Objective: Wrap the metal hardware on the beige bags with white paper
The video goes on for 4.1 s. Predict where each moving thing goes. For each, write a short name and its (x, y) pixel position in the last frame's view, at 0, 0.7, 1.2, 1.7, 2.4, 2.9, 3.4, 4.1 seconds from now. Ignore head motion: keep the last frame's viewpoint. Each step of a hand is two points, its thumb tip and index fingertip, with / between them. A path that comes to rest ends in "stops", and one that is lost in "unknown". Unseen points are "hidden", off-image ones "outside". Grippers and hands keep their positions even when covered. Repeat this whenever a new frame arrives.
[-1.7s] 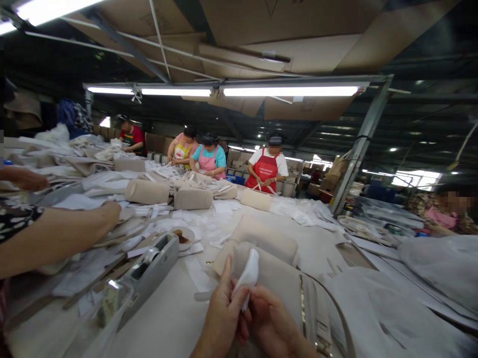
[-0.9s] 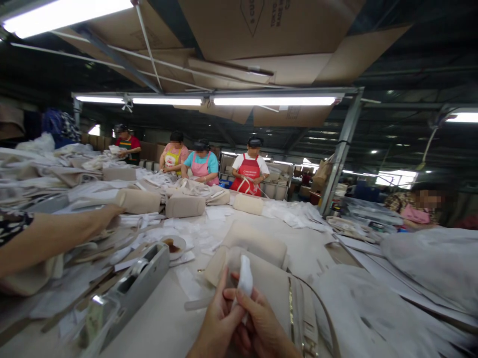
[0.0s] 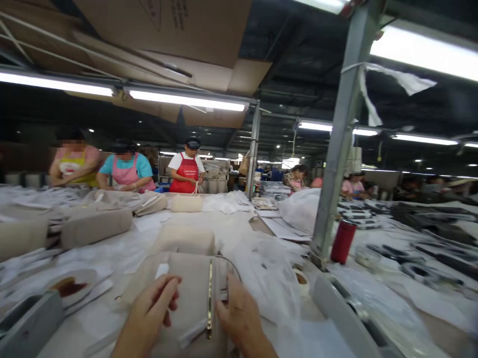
white wrapping paper: hidden outside (275, 347) (241, 320) (229, 296) (228, 303) (229, 300) (223, 296)
left hand: (180, 283)/(179, 285) (227, 279)/(220, 287) (218, 282)/(215, 290) (226, 302)/(223, 290) (220, 305)/(223, 302) (221, 272)/(225, 287) unknown
right hand: (223, 301)/(225, 277) (308, 357)/(315, 339) unknown

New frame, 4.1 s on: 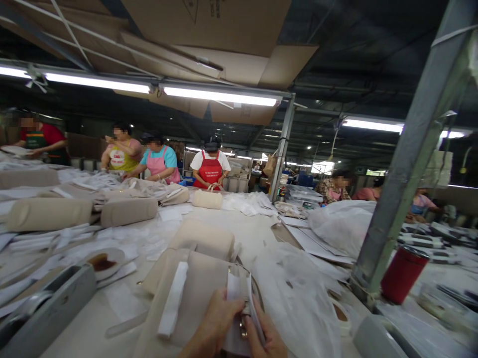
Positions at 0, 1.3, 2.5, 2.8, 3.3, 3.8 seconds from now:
white wrapping paper: (240, 308) (235, 309) (239, 306) (240, 307) (231, 316) (223, 312)
left hand: (248, 300)/(248, 301) (241, 306)/(244, 302) (235, 303)/(246, 286) (240, 305)/(249, 290) (237, 283)/(237, 301) (238, 286)/(233, 301)
right hand: (244, 317)/(246, 297) (239, 311)/(236, 296) (244, 276)/(245, 294) (239, 280)/(242, 295) (235, 282)/(238, 298) (240, 285)/(245, 303)

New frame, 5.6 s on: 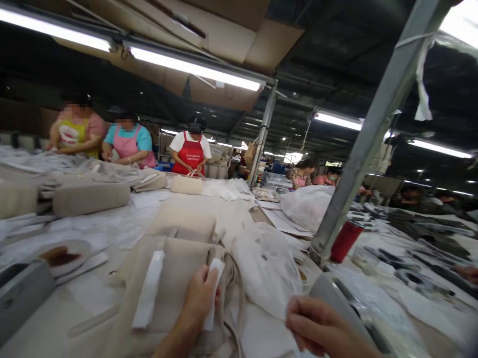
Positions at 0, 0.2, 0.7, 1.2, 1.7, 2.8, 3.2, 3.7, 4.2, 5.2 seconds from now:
white wrapping paper: (214, 291) (216, 288) (215, 277) (214, 292) (212, 292) (216, 274) (220, 261) (221, 269) (220, 290) (217, 292)
left hand: (217, 270)/(219, 283) (217, 270)/(219, 283) (218, 271)/(220, 282) (220, 263)/(220, 278) (219, 261)/(218, 276) (220, 269)/(221, 273) (217, 277)/(222, 260) (222, 282)/(228, 264) (214, 279)/(217, 278) (226, 291)/(224, 297)
right hand: (273, 305)/(279, 320) (226, 269)/(230, 277) (223, 269)/(226, 275) (224, 273)/(224, 272) (222, 266)/(224, 271) (216, 260)/(219, 270) (216, 259)/(220, 270) (222, 262)/(225, 272) (229, 271)/(224, 273) (217, 303)/(218, 308)

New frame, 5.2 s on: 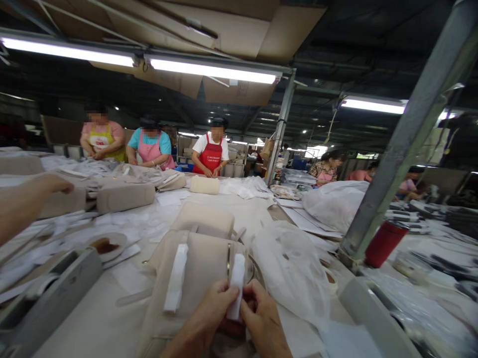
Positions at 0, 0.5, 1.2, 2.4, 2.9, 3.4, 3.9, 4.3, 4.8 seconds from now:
right hand: (237, 296)/(238, 300) (240, 270)/(241, 296) (237, 280)/(235, 296) (445, 347)/outside outside unknown

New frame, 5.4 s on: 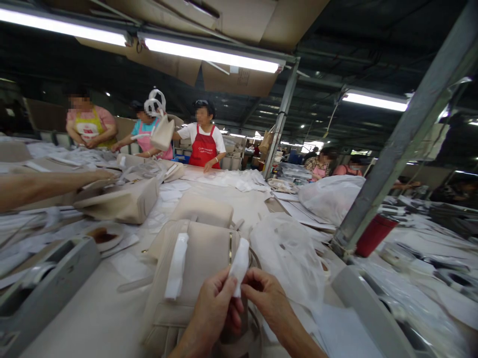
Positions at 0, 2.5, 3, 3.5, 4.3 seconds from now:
beige backpack with gold buckles: (196, 280) (196, 280) (206, 215) (199, 172) (199, 172)
beige backpack with gold buckles: (203, 210) (203, 210) (203, 210) (203, 210) (197, 249)
white wrapping paper: (239, 266) (242, 250) (242, 250) hidden hidden

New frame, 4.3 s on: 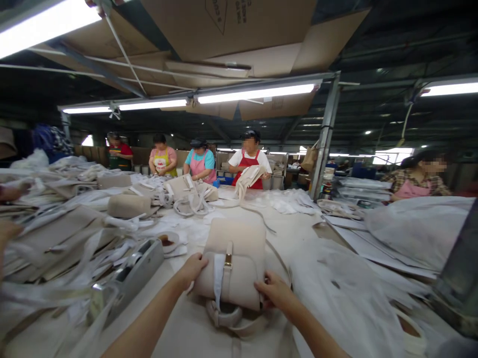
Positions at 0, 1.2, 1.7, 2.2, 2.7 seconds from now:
beige backpack with gold buckles: (234, 264) (239, 268) (248, 247) (252, 266) (250, 268)
left hand: (209, 261)/(210, 265) (201, 304)/(207, 288) (211, 219)/(208, 215) (226, 220)/(224, 218) (224, 220)/(219, 218)

